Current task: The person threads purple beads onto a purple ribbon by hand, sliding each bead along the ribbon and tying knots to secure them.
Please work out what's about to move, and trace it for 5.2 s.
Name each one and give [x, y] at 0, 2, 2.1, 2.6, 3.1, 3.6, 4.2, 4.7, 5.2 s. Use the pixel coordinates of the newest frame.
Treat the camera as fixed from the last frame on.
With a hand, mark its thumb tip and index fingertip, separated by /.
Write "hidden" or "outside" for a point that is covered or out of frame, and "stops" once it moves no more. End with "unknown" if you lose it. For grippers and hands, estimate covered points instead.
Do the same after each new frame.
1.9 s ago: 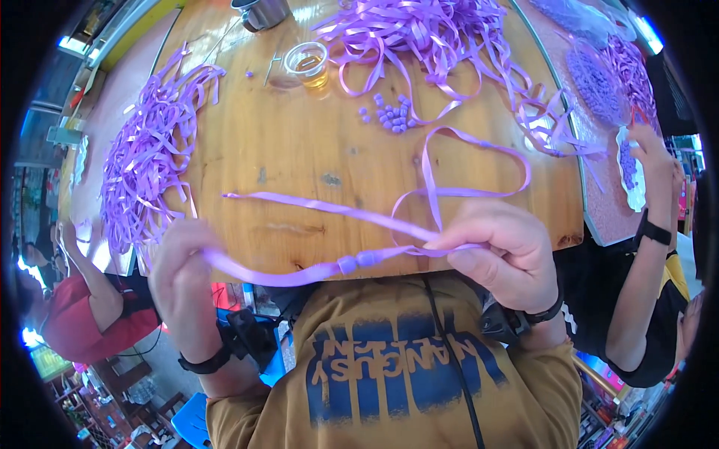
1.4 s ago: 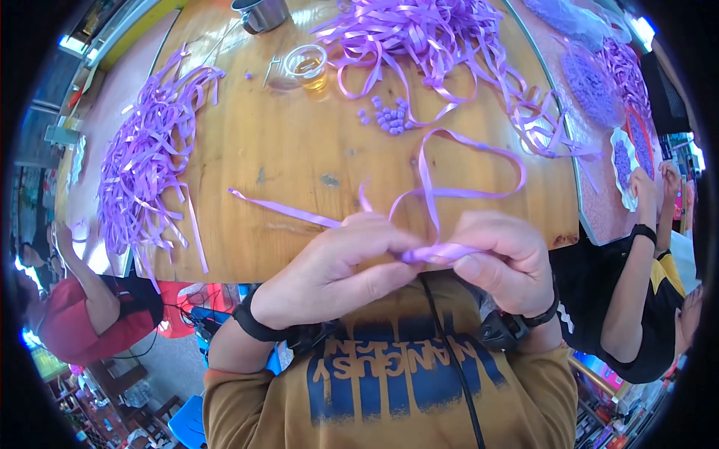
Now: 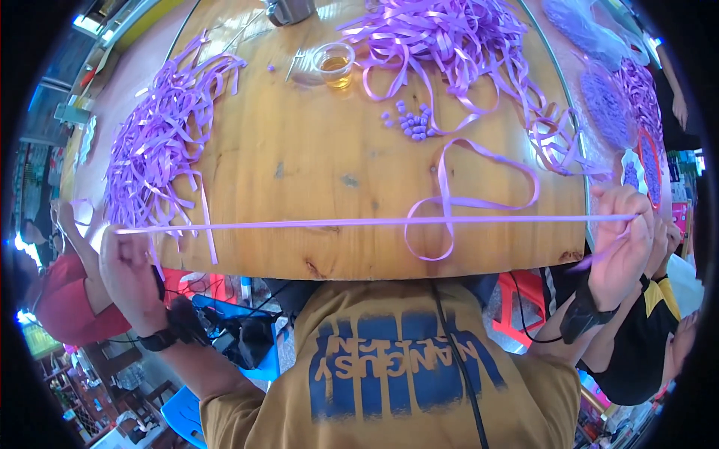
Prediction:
purple beaded ribbon: [376, 221] [431, 247] [434, 245] [434, 241] [435, 239] [430, 241] [430, 242] stops
left hand: [118, 229]/[128, 234] [420, 302]/[417, 288] [422, 304]/[418, 289] [418, 301]/[410, 286] [415, 306]/[411, 291] [411, 313]/[416, 301] [410, 313]/[409, 296] [411, 300]/[414, 292] [409, 289]/[422, 287]
right hand: [640, 220]/[623, 220] [453, 289]/[435, 296] [451, 290]/[434, 297] [437, 308]/[434, 293] [430, 321]/[432, 296] [423, 322]/[429, 303] [427, 324]/[428, 303] [427, 311]/[421, 296] [432, 303]/[422, 297]

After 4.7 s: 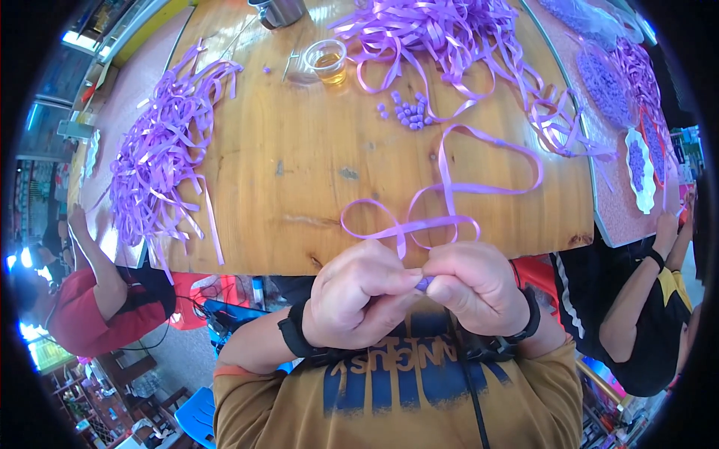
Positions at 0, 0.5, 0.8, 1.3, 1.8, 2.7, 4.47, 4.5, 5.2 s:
purple beaded ribbon: [425, 224] [423, 228] [420, 228] [439, 218] [475, 188] [414, 196] [417, 209] [417, 209] [400, 215]
purple beaded ribbon: [500, 143] [500, 143] [500, 143] [500, 143] [497, 144] [445, 157] [442, 158] [442, 158] [432, 163]
purple beaded ribbon: [558, 126] [558, 126] [558, 126] [558, 126] [558, 126] [573, 148] [534, 185] [534, 185] [519, 190]
left hand: [414, 288]/[414, 278] [412, 276]/[422, 271] [419, 285]/[419, 273] [393, 263]/[395, 235] [431, 235]/[458, 205] [327, 272]/[351, 222] [381, 219]/[381, 163] [376, 207]/[375, 152] [417, 277]/[434, 257]
right hand: [428, 297]/[424, 283] [432, 288]/[425, 284] [434, 283]/[427, 289] [447, 256]/[436, 270] [504, 203]/[508, 188] [560, 218]/[561, 209] [461, 267]/[452, 258] [466, 261]/[459, 257] [462, 268]/[455, 262]

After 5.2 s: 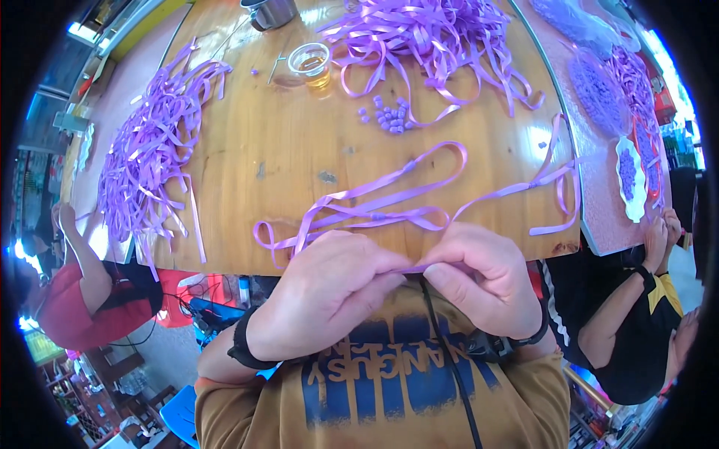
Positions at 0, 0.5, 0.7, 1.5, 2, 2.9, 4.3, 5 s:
purple beaded ribbon: [494, 195] [484, 195] [484, 194] [483, 210] [489, 212] stops
left hand: [387, 281]/[404, 261] [375, 291]/[378, 265] [369, 292]/[378, 274] [368, 287]/[364, 290] [382, 294]/[387, 281] [398, 289]/[400, 281] [383, 280]/[392, 270] [375, 299]/[391, 288]
right hand: [433, 273]/[427, 267] [416, 285]/[408, 271] [407, 292]/[402, 280] [383, 287]/[376, 270] [404, 290]/[400, 276] [420, 287]/[411, 283] [417, 283]/[423, 275] [417, 300]/[421, 299]

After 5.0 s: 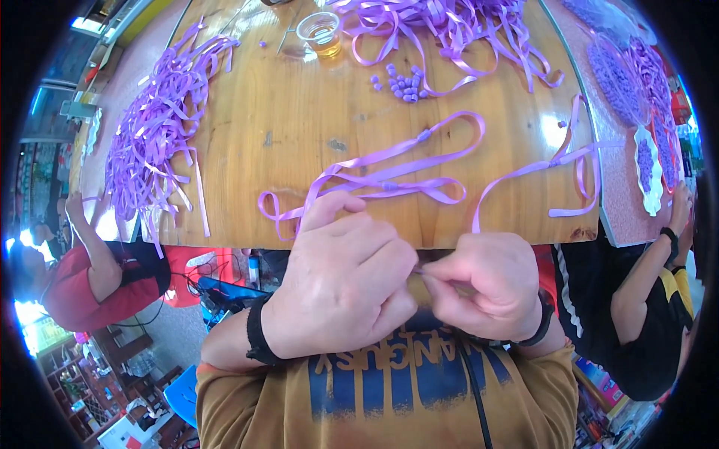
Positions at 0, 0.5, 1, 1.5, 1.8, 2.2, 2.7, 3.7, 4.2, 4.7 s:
purple beaded ribbon: [515, 173] [515, 292] [510, 232] [451, 238] [439, 228] [488, 196] [497, 193] [514, 191] [520, 197] [521, 197]
left hand: [384, 274]/[402, 262] [482, 323]/[497, 301] [452, 269]/[462, 275] [298, 269]/[307, 253] [228, 264]/[232, 255] [396, 275]/[396, 270] [376, 264]/[372, 263] [403, 279]/[400, 245] [388, 277]/[386, 270] [405, 242]/[398, 243]
right hand: [430, 277]/[434, 276] [653, 252]/[627, 227] [647, 160]/[631, 154] [673, 164]/[666, 170] [676, 173]/[672, 170] [441, 269]/[429, 188] [412, 268]/[404, 237] [422, 261]/[425, 254] [428, 275]/[432, 261] [430, 256]/[432, 245]

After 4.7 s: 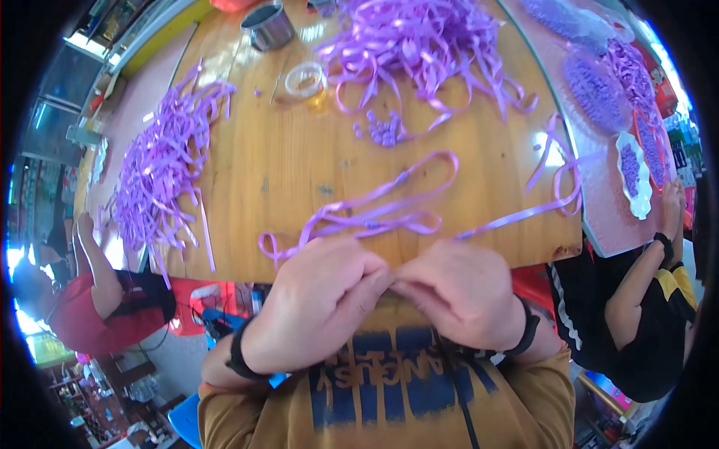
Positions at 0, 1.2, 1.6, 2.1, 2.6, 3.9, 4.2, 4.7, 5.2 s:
purple beaded ribbon: [483, 229] [482, 226] [487, 225] [461, 233] [459, 234] [426, 296] [417, 319] [434, 271] [396, 321]
left hand: [380, 276]/[375, 277] [392, 286]/[394, 274] [397, 276]/[404, 259] [384, 278]/[391, 271] [367, 289]/[376, 272] [368, 299]/[391, 264] [399, 327]/[415, 309] [343, 300]/[346, 262] [362, 329]/[372, 309]
right hand: [403, 287]/[402, 277] [418, 279]/[415, 272] [428, 274]/[424, 272] [420, 281]/[418, 274] [419, 289]/[420, 281] [436, 296]/[429, 209] [422, 315]/[404, 235] [453, 306]/[452, 298] [421, 326]/[420, 316]

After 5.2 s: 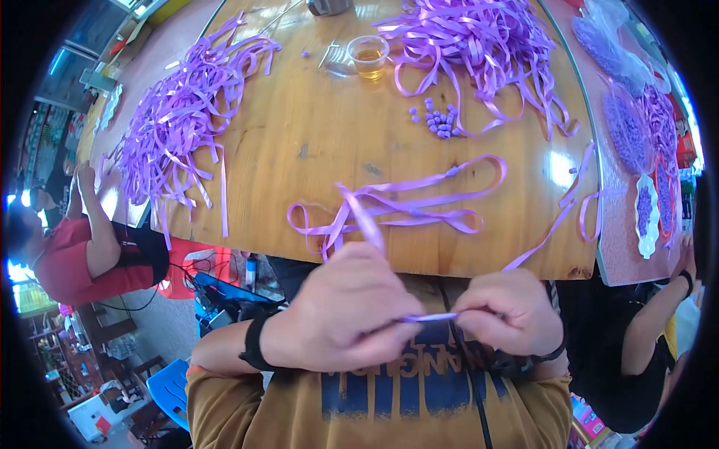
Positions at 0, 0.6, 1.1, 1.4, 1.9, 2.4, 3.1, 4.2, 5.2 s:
purple beaded ribbon: [438, 317] [355, 222] [339, 248] [411, 238] [464, 245] [457, 242] [434, 243] [454, 245] [398, 227]
left hand: [402, 321]/[421, 302] [135, 221]/[141, 212] [143, 217]/[143, 200] [218, 212]/[222, 202] [443, 295]/[462, 280] [446, 292]/[446, 278] [443, 304]/[457, 299] [445, 283]/[458, 278] [335, 217]/[344, 183]
right hand: [460, 325]/[459, 314] [644, 241]/[633, 228] [646, 240]/[637, 244] [552, 235]/[532, 224] [480, 301]/[454, 303] [468, 298]/[457, 304] [474, 307]/[462, 318] [483, 276]/[450, 304] [497, 172]/[502, 133]

